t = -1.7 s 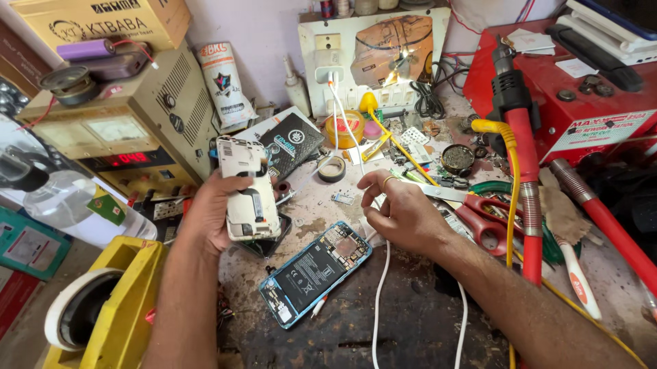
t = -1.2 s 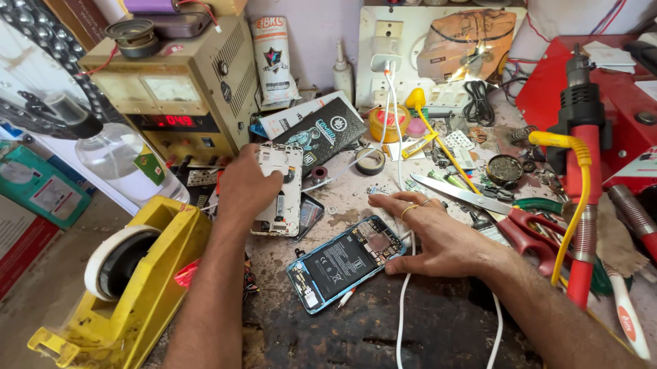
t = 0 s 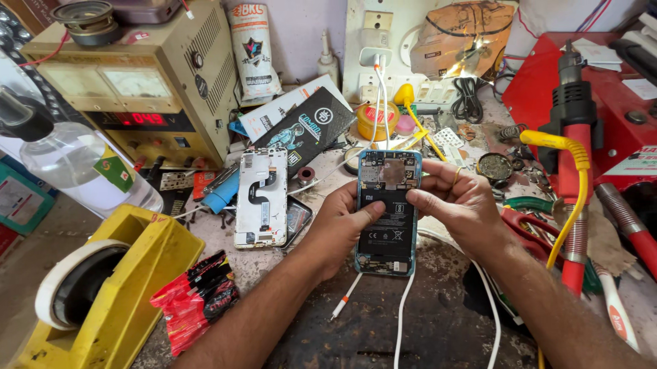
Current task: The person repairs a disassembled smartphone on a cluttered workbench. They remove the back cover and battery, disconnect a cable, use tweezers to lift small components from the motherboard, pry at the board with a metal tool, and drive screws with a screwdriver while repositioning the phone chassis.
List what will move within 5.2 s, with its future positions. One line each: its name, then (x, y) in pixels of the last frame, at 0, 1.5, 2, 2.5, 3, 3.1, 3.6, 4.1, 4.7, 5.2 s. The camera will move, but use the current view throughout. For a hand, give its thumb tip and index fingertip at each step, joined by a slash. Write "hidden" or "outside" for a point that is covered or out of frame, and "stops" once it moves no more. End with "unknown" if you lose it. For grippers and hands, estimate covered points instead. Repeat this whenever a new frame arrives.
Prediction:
blue opened smartphone: (388, 213) (399, 213) (397, 214) (399, 210) (394, 209) (388, 204) (326, 206) (379, 186) (385, 187) (386, 187)
left hand: (383, 205)/(387, 194) (381, 221)/(394, 190) (374, 221)/(389, 177) (408, 218)/(367, 145) (391, 208)/(375, 150) (385, 204)/(368, 150) (329, 175)/(366, 160) (361, 185)/(360, 164) (362, 208)/(369, 152) (363, 207)/(371, 157)
right hand: (415, 196)/(413, 165) (431, 175)/(419, 166) (439, 182)/(422, 173) (440, 184)/(426, 169) (436, 181)/(423, 167) (436, 180)/(420, 168) (430, 183)/(407, 190) (402, 204)/(386, 190) (411, 198)/(393, 185) (416, 192)/(397, 184)

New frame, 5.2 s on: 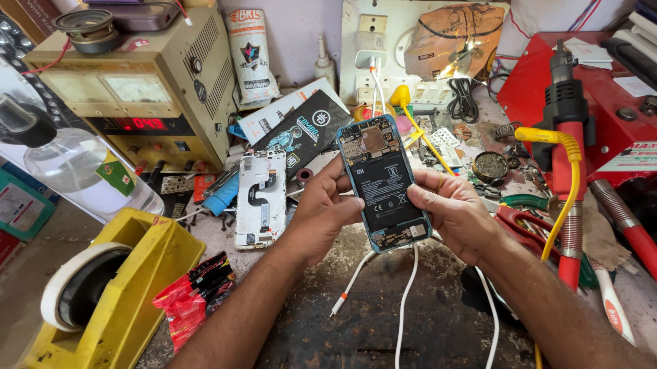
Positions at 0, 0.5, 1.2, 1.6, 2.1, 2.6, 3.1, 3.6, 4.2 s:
blue opened smartphone: (383, 183) (384, 184) (316, 233) (319, 248) (326, 247) (331, 269) (333, 276) stops
small clear plastic bag: (400, 231) (400, 231) (400, 231) (400, 230) (405, 233) (405, 233) (391, 208) (378, 207) (381, 213)
small black camera lens cover: (404, 225) (404, 225) (404, 225) (404, 225) (404, 225) (405, 231) (398, 210) hidden hidden
white charging cable: (416, 260) (416, 260) (416, 260) (416, 260) (445, 261) (427, 260) stops
left hand: (360, 205)/(368, 155) (360, 209)/(362, 148) (331, 208)/(318, 189) (341, 246)/(326, 214) (346, 254)/(328, 223) (350, 277)/(336, 230) (393, 229)/(381, 194) (384, 215)/(384, 203) (386, 218)/(388, 221)
right hand: (414, 189)/(395, 181) (411, 196)/(395, 186) (432, 189)/(413, 180) (402, 236)/(397, 214) (419, 233)/(423, 223) (411, 225)/(406, 211) (408, 206)/(407, 206) (400, 217)/(391, 204) (401, 206)/(393, 207)

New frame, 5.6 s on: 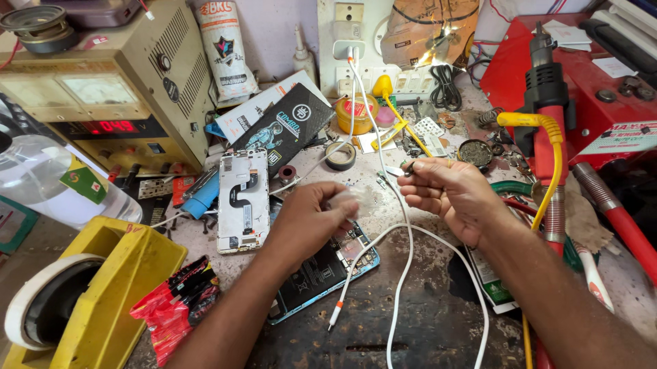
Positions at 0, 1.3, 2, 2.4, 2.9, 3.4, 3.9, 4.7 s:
small clear plastic bag: (344, 204) (351, 196) (356, 196) (353, 194) (364, 210) (360, 197) (367, 202) (369, 198)
small black camera lens cover: (408, 167) (381, 214) stops
left hand: (356, 205)/(354, 197) (346, 201)/(338, 187) (350, 203)/(344, 194) (347, 200)/(340, 193) (364, 203)/(355, 206) (362, 208)/(359, 191) (361, 185)/(342, 208) (348, 188)/(344, 173)
right hand: (419, 164)/(407, 169) (386, 210)/(381, 198) (395, 187)/(388, 188) (407, 178)/(395, 176) (383, 207)/(378, 188) (400, 177)/(391, 187) (389, 202)/(380, 182) (395, 189)/(388, 183)

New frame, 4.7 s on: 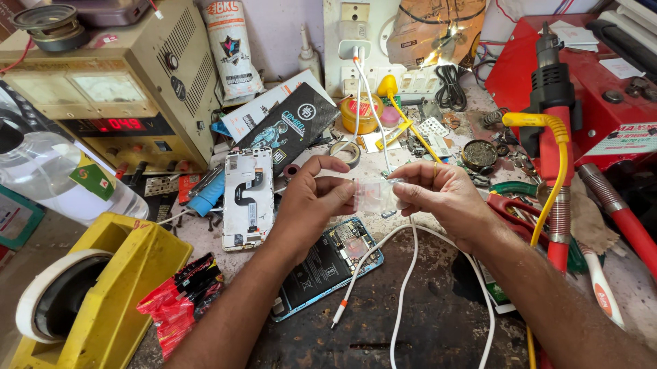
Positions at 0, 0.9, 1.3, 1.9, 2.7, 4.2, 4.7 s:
left hand: (353, 187)/(349, 172) (363, 202)/(349, 183) (365, 207)/(374, 191) (374, 201)/(356, 163) (370, 194)/(355, 160) (358, 207)/(358, 175) (386, 237)/(399, 219)
right hand: (400, 188)/(392, 182) (396, 192)/(392, 187) (393, 195)/(388, 192) (384, 206)/(384, 201) (397, 193)/(410, 188) (404, 194)/(390, 153) (443, 239)/(349, 233)

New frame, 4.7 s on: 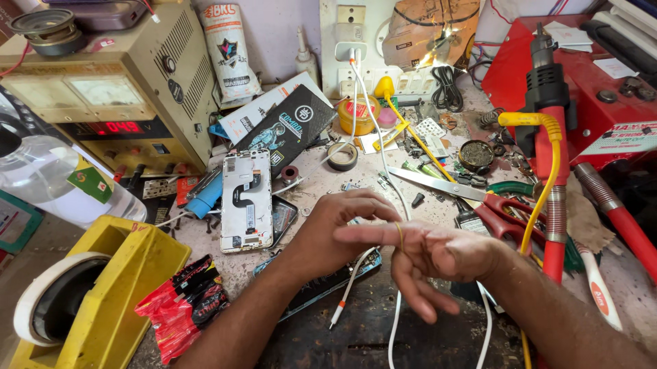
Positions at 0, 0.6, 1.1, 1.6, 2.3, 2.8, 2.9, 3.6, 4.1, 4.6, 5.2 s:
red-handled scissors: (485, 202) (485, 202) (485, 202) (490, 201) (497, 194) stops
silver and green glue tube: (471, 225) (471, 225) (471, 225) (471, 225) (471, 225) (502, 267) (475, 254) (344, 197) (365, 208) stops
small black glue cap: (418, 200) (418, 200) (418, 200) (418, 200) (418, 200) (418, 200) (418, 200) (413, 185) (408, 172) (406, 177) (403, 179)
left hand: (384, 238)/(397, 219) (369, 216)/(363, 208) (336, 221)/(339, 203) (349, 223)/(355, 205) (354, 227)/(360, 214) (346, 209)/(349, 200) (346, 206)/(346, 195) (364, 197)/(353, 194) (389, 215)/(381, 188) (391, 217)/(385, 188) (387, 213)/(382, 186)
right hand: (440, 238)/(347, 234) (381, 207)/(376, 198) (397, 187)/(396, 177) (482, 196)/(481, 174) (513, 205)/(509, 191) (437, 227)/(445, 213) (446, 210)/(449, 201) (418, 205)/(410, 198) (411, 177)/(404, 167) (413, 181)/(404, 170) (407, 187)/(399, 174)

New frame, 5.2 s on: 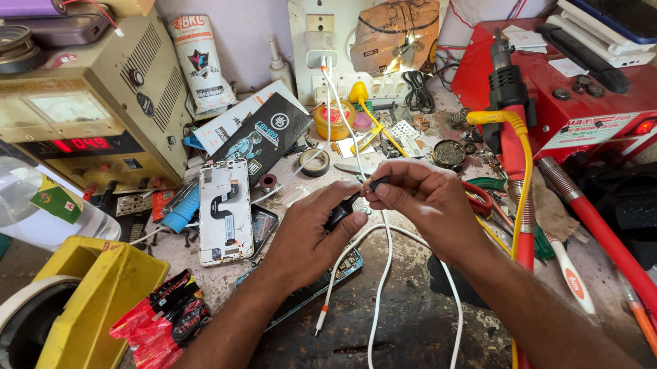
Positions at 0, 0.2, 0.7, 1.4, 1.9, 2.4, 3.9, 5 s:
silver and green glue tube: (341, 213) (340, 213) (340, 213) (343, 219) (354, 227) (372, 205) (595, 177) hidden
small black glue cap: (379, 182) (378, 183) (379, 184) (368, 196) hidden hidden hidden hidden
left hand: (365, 216)/(359, 190) (364, 218)/(359, 189) (364, 217)/(361, 187) (369, 226)/(355, 201) (365, 237)/(350, 182) (359, 224)/(360, 175) (203, 331)/(161, 327) outside
right hand: (383, 190)/(375, 177) (382, 191)/(375, 178) (383, 191)/(376, 177) (374, 205)/(366, 194) (365, 211)/(378, 212) (385, 183)/(396, 196) (443, 184)/(435, 181) (412, 193)/(409, 186)

